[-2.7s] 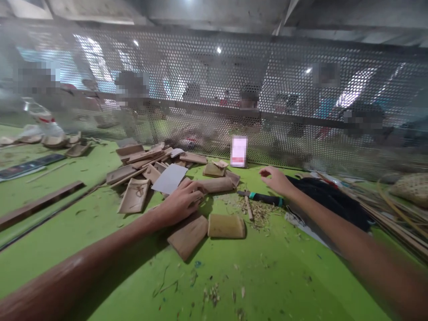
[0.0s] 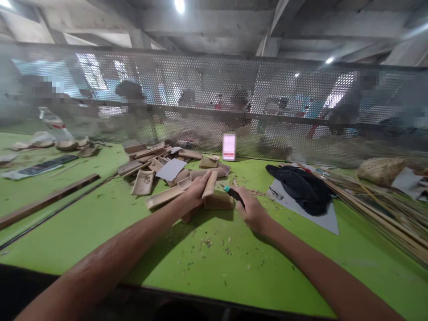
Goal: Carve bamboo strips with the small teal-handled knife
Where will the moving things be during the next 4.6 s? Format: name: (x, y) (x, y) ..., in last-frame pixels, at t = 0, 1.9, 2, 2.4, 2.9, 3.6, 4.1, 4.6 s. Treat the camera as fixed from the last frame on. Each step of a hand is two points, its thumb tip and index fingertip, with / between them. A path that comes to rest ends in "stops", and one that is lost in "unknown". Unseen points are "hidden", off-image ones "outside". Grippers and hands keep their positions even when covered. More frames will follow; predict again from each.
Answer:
small teal-handled knife: (231, 193) (239, 186) (235, 189) (225, 196) (230, 192) (223, 199) (236, 187) (222, 201)
left hand: (213, 170)/(217, 178) (215, 178)/(217, 180) (214, 178)/(216, 179) (215, 178)/(219, 179) (215, 181)/(221, 180) (214, 173)/(213, 182) unknown
right hand: (237, 201)/(228, 189) (244, 195)/(237, 176) (241, 198)/(234, 179) (235, 209)/(221, 193) (238, 203)/(225, 188) (233, 212)/(220, 196) (242, 197)/(232, 183) (233, 214)/(220, 199)

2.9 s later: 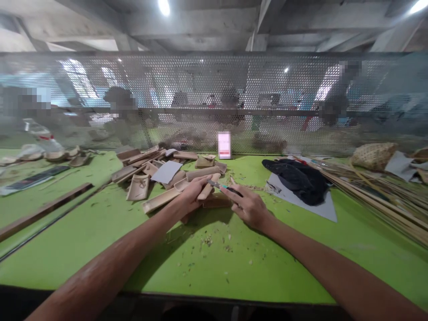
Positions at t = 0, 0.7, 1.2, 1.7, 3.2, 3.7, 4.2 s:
small teal-handled knife: (227, 189) (220, 196) (233, 183) (219, 198) (230, 188) (231, 182) (231, 183)
right hand: (236, 199)/(222, 184) (232, 208)/(217, 193) (240, 193)/(229, 179) (232, 210)/(217, 196) (234, 200)/(223, 184) (239, 193)/(229, 177) (238, 193)/(228, 178)

